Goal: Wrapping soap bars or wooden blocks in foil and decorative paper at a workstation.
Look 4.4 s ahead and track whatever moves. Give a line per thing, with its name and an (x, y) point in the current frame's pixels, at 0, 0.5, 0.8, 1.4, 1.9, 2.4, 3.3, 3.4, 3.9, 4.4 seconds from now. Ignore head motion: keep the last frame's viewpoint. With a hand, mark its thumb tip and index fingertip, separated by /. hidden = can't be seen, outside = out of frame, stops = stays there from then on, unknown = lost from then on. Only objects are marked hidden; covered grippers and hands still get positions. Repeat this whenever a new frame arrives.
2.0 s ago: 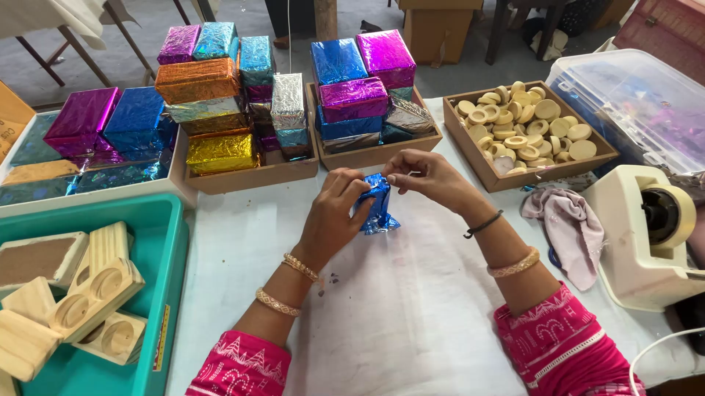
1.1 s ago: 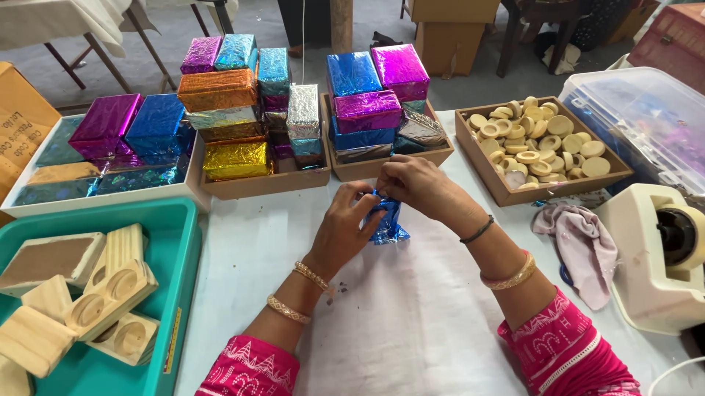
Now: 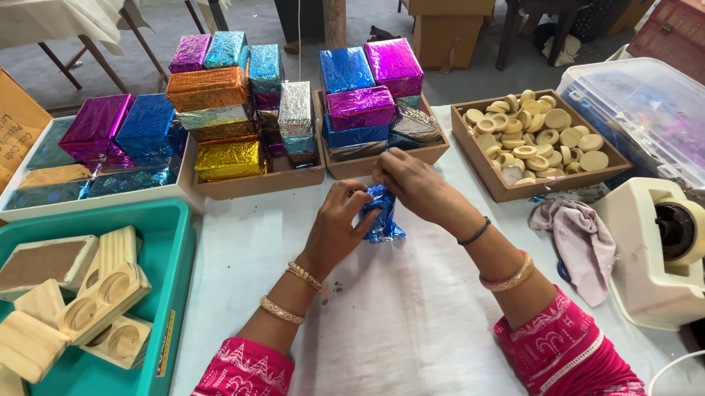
left hand: (378, 212)/(368, 201) (379, 212)/(372, 199) (378, 213)/(368, 199) (379, 211)/(372, 202) (378, 209)/(378, 194) (378, 211)/(370, 186) (381, 211)/(375, 198) (381, 212)/(375, 200) (380, 210)/(373, 200) (377, 212)/(371, 187)
right hand: (379, 177)/(383, 175) (372, 188)/(379, 182) (372, 187)/(382, 182) (390, 199)/(390, 194) (401, 178)/(398, 177) (398, 188)/(399, 182) (382, 187)/(385, 185) (378, 187)/(384, 186) (376, 194)/(375, 176) (380, 192)/(379, 173)

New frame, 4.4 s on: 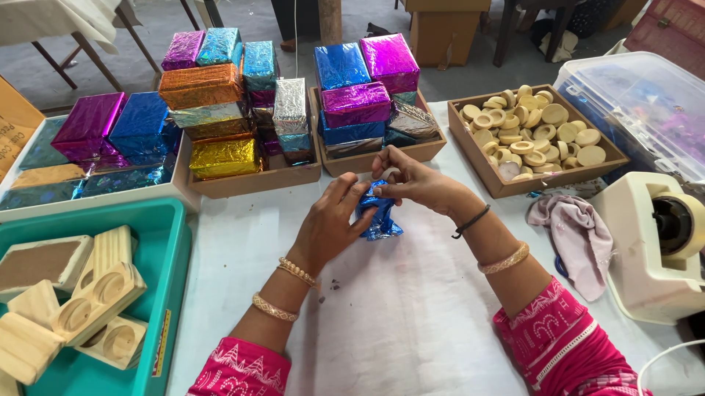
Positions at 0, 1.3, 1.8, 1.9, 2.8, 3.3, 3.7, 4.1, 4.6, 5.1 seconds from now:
blue foil-wrapped block: (378, 211) (370, 198) (365, 200) (365, 201) (362, 166) (373, 175) (364, 189) (361, 197) stops
left hand: (374, 211)/(368, 185) (360, 190)/(343, 167) (349, 196)/(350, 167) (350, 186)/(354, 171) (325, 175)/(328, 163) (362, 211)/(352, 172) (359, 199)/(354, 163) (353, 190)/(351, 172) (356, 188)/(351, 174) (364, 193)/(356, 172)
right hand: (377, 190)/(375, 170) (376, 190)/(367, 167) (364, 196)/(351, 180) (364, 196)/(352, 184) (378, 182)/(388, 135) (380, 183)/(386, 135) (373, 197)/(369, 155) (365, 193)/(364, 168) (361, 188)/(369, 175) (377, 191)/(378, 167)

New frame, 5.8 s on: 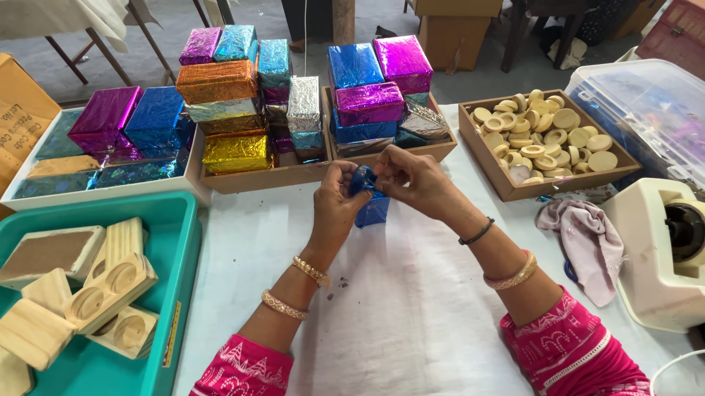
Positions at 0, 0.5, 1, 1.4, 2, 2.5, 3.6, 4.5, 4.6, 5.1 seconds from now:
left hand: (371, 190)/(360, 172) (362, 185)/(346, 167) (367, 189)/(362, 172) (364, 193)/(358, 168) (362, 183)/(363, 177) (362, 185)/(368, 182) (372, 202)/(366, 189) (370, 209)/(373, 188) (369, 209)/(372, 186) (366, 203)/(370, 186)
right hand: (378, 186)/(382, 171) (372, 189)/(369, 156) (374, 185)/(363, 163) (378, 184)/(370, 178) (382, 181)/(377, 176) (375, 189)/(379, 179) (375, 205)/(377, 193) (387, 193)/(386, 185) (395, 189)/(396, 183) (528, 238)/(532, 229)

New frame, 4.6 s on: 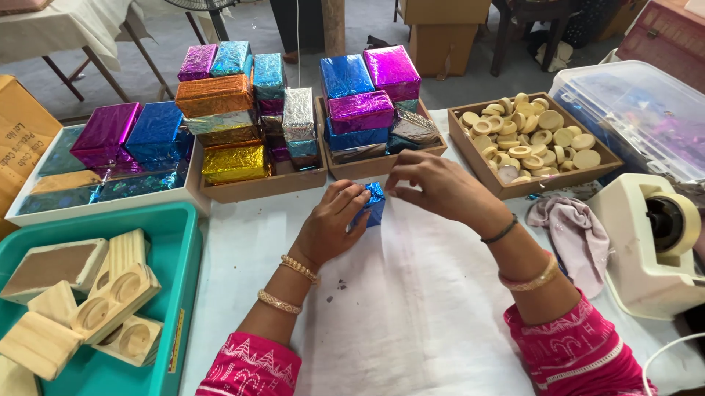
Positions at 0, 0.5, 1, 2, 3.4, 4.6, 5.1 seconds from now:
piece of clear tape: hidden hidden hidden (696, 274) (679, 294) (693, 294) (697, 300)
right hand: (391, 195)/(392, 189) (521, 237)/(524, 228) (688, 271)/(698, 267) outside (668, 298)/(671, 302) (701, 300)/(688, 304) (704, 309)/(696, 314)

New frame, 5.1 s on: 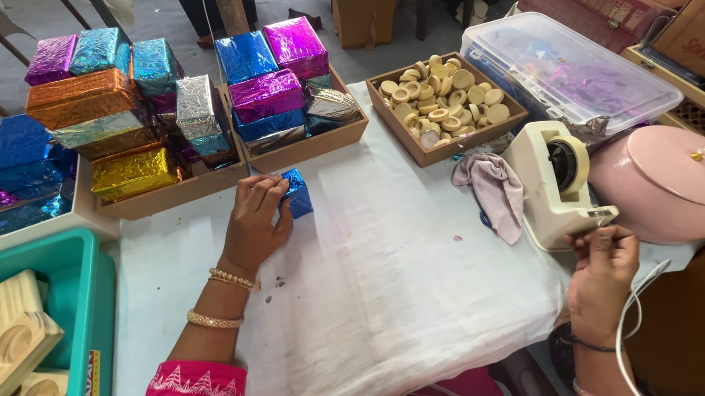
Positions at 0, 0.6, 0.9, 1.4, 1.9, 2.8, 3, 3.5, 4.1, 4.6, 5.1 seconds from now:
blue foil-wrapped block: (294, 194) (292, 191) (293, 189) (293, 192) (295, 190) (295, 193) (297, 191) (299, 178) (216, 166) (166, 141) (189, 152)
piece of clear tape: (599, 223) (546, 245) (404, 216) (287, 173) hidden hidden hidden hidden hidden hidden hidden
left hand: (286, 200)/(288, 182) (285, 199)/(285, 180) (287, 197)/(285, 183) (285, 201)/(284, 187) (288, 199)/(282, 188) (289, 196)/(282, 179) (297, 207)/(288, 187) (280, 188)/(260, 178) (230, 167)/(178, 149) (190, 146)/(133, 125) (197, 166)/(175, 150)
right hand: (605, 230)/(600, 235) (558, 232)/(561, 239) (404, 218)/(411, 210) (287, 174)/(299, 174) (285, 181)/(297, 163) (301, 181)/(294, 170) (312, 170)/(300, 169) (318, 173)/(309, 154) (316, 173)/(301, 166) (312, 182)/(301, 176) (313, 185)/(301, 176)

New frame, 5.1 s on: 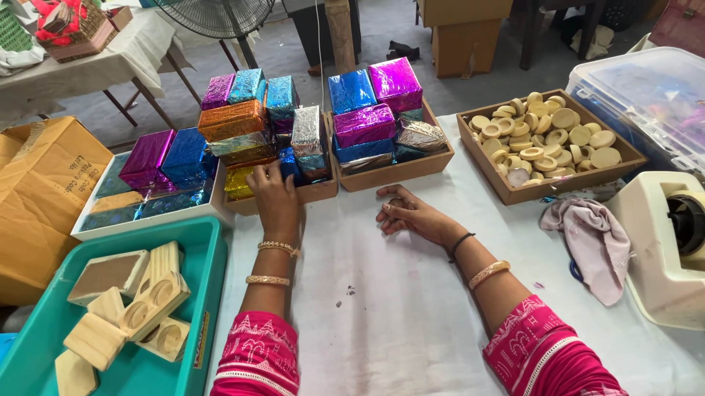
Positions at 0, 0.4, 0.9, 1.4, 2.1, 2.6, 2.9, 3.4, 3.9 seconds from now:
left hand: (293, 177)/(278, 162) (327, 203)/(328, 200) (360, 234)/(362, 227) (355, 234)/(357, 227) (353, 235)/(355, 227) (352, 235)/(353, 228) stops
right hand: (387, 206)/(377, 196) (386, 214)/(379, 202) (395, 275)/(392, 250) outside outside outside outside (634, 242)/(654, 238) (443, 166)/(453, 166)

